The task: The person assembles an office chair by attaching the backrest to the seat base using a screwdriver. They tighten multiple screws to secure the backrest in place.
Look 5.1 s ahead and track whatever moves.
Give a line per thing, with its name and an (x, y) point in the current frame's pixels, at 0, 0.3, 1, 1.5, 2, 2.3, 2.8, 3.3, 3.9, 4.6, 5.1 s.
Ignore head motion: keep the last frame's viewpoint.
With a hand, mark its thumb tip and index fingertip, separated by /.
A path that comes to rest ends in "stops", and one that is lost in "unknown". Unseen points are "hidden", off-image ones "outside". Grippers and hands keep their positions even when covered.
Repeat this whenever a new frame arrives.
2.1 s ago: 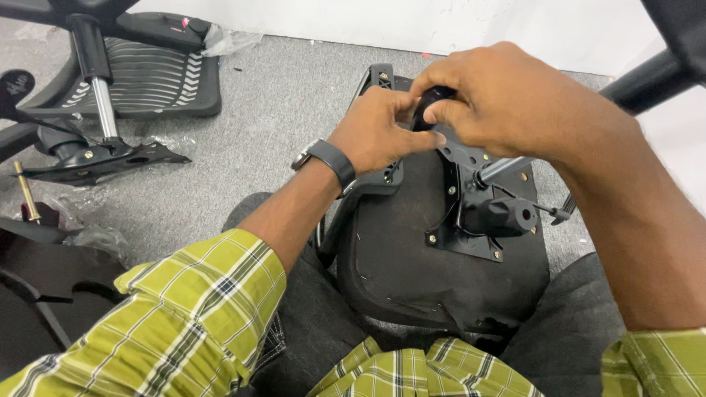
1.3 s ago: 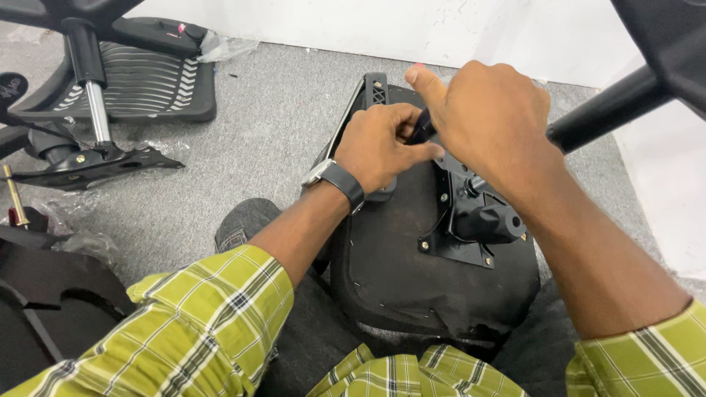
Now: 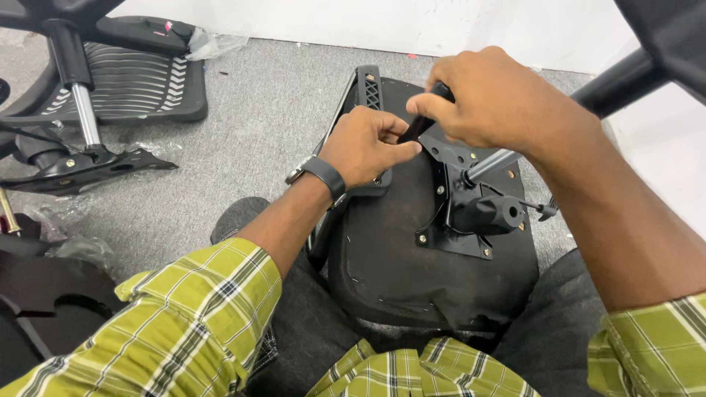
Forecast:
black-handled screwdriver: (417, 127) (411, 126) (402, 127) (405, 124) (409, 119) (417, 126) (416, 130) (391, 120) (419, 104) (411, 120) (420, 108)
left hand: (414, 148)/(409, 141) (407, 151)/(402, 152) (407, 151)/(401, 146) (406, 148)/(403, 145) (409, 152)/(404, 156) (408, 155)/(410, 144) (413, 156)/(414, 143) (401, 157)/(403, 146) (407, 149)/(401, 146) (413, 144)/(389, 134) (410, 144)/(405, 131)
right hand: (417, 105)/(445, 98) (423, 120)/(419, 95) (399, 93)/(458, 110) (410, 94)/(458, 109) (389, 104)/(401, 94) (403, 111)/(424, 89) (412, 102)/(438, 88) (418, 107)/(417, 106) (395, 117)/(423, 69) (419, 99)/(459, 109) (406, 127)/(431, 61)

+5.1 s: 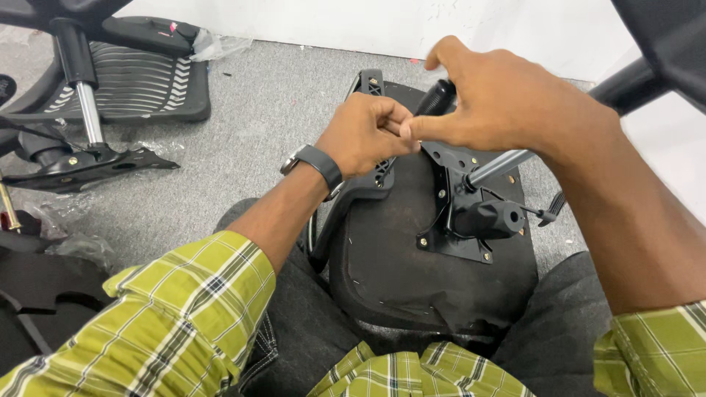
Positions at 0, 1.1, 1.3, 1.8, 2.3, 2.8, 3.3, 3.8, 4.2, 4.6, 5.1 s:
black-handled screwdriver: (426, 110) (423, 127) (418, 119) (421, 114) (422, 128) (408, 114) (420, 129) (423, 126) (422, 125) (423, 114) (420, 123)
left hand: (415, 146)/(410, 133) (419, 153)/(411, 121) (423, 151)/(419, 105) (427, 172)/(398, 149) (422, 155)/(413, 127) (427, 155)/(424, 105) (424, 151)/(406, 121) (427, 153)/(414, 125) (421, 157)/(407, 135) (410, 153)/(411, 147) (423, 156)/(397, 142)
right hand: (412, 129)/(438, 62) (419, 101)/(439, 97) (422, 117)/(419, 97) (421, 132)/(472, 115) (419, 102)/(446, 95) (422, 128)/(422, 91) (419, 113)/(463, 106) (418, 94)/(454, 109) (429, 118)/(438, 103) (415, 133)/(423, 75) (417, 101)/(471, 124)

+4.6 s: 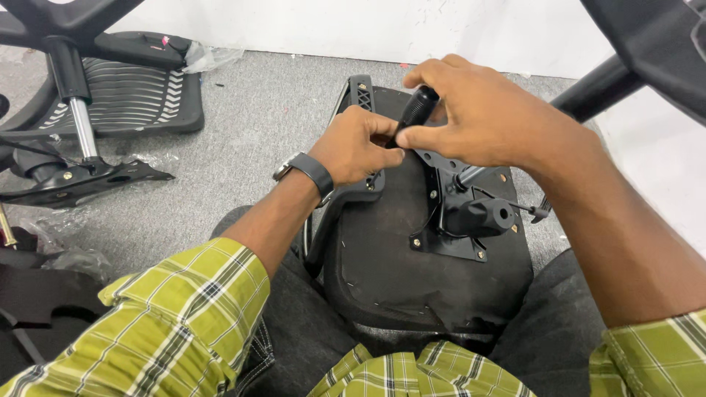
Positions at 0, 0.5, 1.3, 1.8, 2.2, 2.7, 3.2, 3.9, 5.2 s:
black-handled screwdriver: (410, 118) (409, 127) (407, 122) (414, 119) (411, 126) (413, 133) (407, 128) (410, 113) (411, 107)
left hand: (400, 156)/(400, 151) (413, 159)/(387, 146) (399, 156)/(402, 145) (408, 154)/(421, 133) (408, 151)/(391, 140) (412, 158)/(393, 142) (410, 151)/(393, 139) (406, 145)/(406, 140) (407, 145)/(403, 140)
right hand: (402, 137)/(409, 80) (405, 105)/(459, 127) (426, 125)/(414, 89) (411, 116)/(427, 101) (398, 114)/(438, 122) (395, 104)/(429, 109) (408, 108)/(427, 96) (404, 124)/(401, 99) (394, 118)/(413, 77)

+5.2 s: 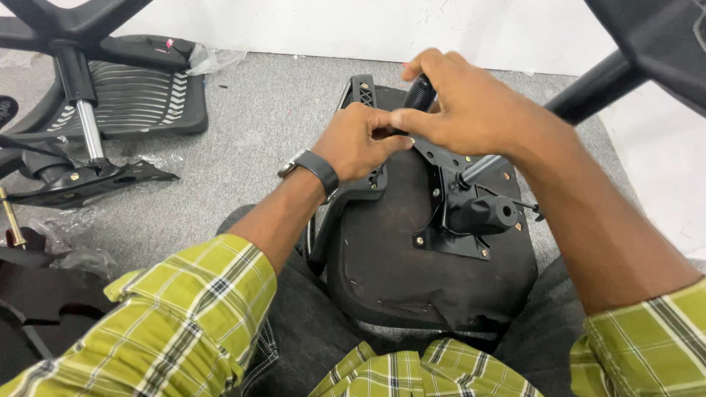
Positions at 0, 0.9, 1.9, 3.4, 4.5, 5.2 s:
black-handled screwdriver: (413, 106) (414, 126) (418, 131) (424, 90) (419, 121) (418, 123)
left hand: (408, 145)/(405, 139) (410, 151)/(399, 150) (412, 154)/(391, 144) (421, 112)/(422, 103) (418, 146)/(402, 147) (419, 145)/(396, 145)
right hand: (396, 117)/(415, 76) (422, 123)/(426, 102) (410, 110)/(436, 87) (426, 46)/(448, 71) (418, 94)/(424, 98) (419, 102)/(425, 96)

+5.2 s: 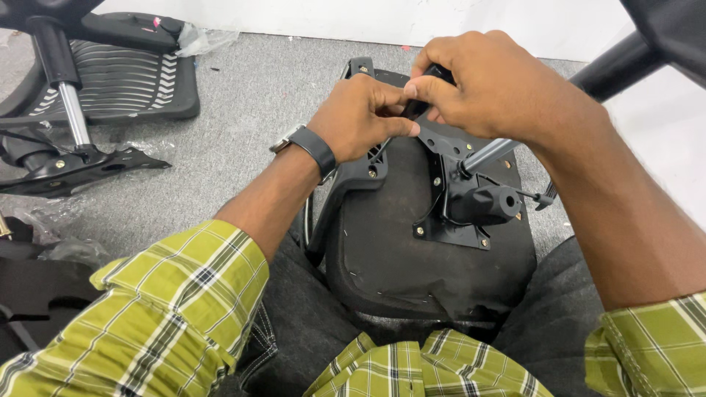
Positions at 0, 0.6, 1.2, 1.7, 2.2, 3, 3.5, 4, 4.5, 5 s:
black-handled screwdriver: (415, 108) (415, 112) (415, 115) (414, 117) (405, 105) (415, 87) (417, 109) (436, 107) (434, 107) (462, 76)
black chair seat with gas lift and base: (432, 215) (432, 215) (432, 215) (432, 215) (432, 215) (432, 215) (432, 215) (432, 215) (438, 203) (439, 198)
black armrest with lattice bracket: (357, 172) (357, 172) (357, 172) (357, 172) (357, 172) (357, 172) (357, 172) (365, 157) (359, 153) (375, 126)
left hand: (415, 131)/(392, 132) (415, 132)/(401, 127) (416, 140)/(403, 135) (414, 141)/(414, 122) (411, 131)/(388, 124) (418, 118)/(399, 112) (374, 126)/(365, 114) (360, 169)/(317, 194) (348, 177)/(323, 180) (385, 154)/(348, 146)
right hand: (416, 85)/(421, 80) (415, 91)/(422, 86) (418, 96)/(424, 94) (427, 102)/(432, 99) (406, 88)/(437, 73) (425, 65)/(421, 32) (429, 90)/(431, 49) (452, 90)/(459, 50) (454, 97)/(452, 74) (490, 39)/(497, 19)

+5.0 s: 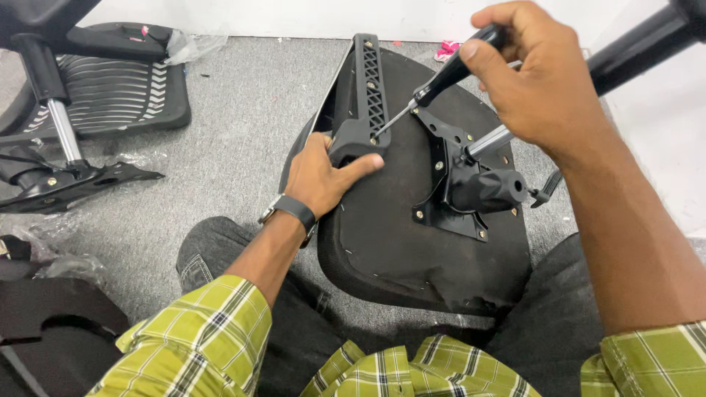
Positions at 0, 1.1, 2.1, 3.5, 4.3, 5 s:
black-handled screwdriver: (439, 82) (439, 107) (397, 122) (357, 138) (369, 159) (370, 160)
black chair seat with gas lift and base: (428, 201) (449, 195) (430, 199) (413, 205) stops
black armrest with lattice bracket: (355, 136) (384, 90) (367, 115) (337, 157) (324, 157) (330, 158)
left hand: (371, 160)/(336, 153) (370, 106)/(350, 94) (353, 127)/(349, 104) (333, 164)/(327, 146) (333, 144)/(333, 153) (347, 133)/(334, 157)
right hand: (463, 45)/(470, 25) (418, 124)/(411, 100) (375, 133)/(380, 119) (348, 158)/(348, 149) (356, 174)/(351, 159) (350, 172)/(354, 154)

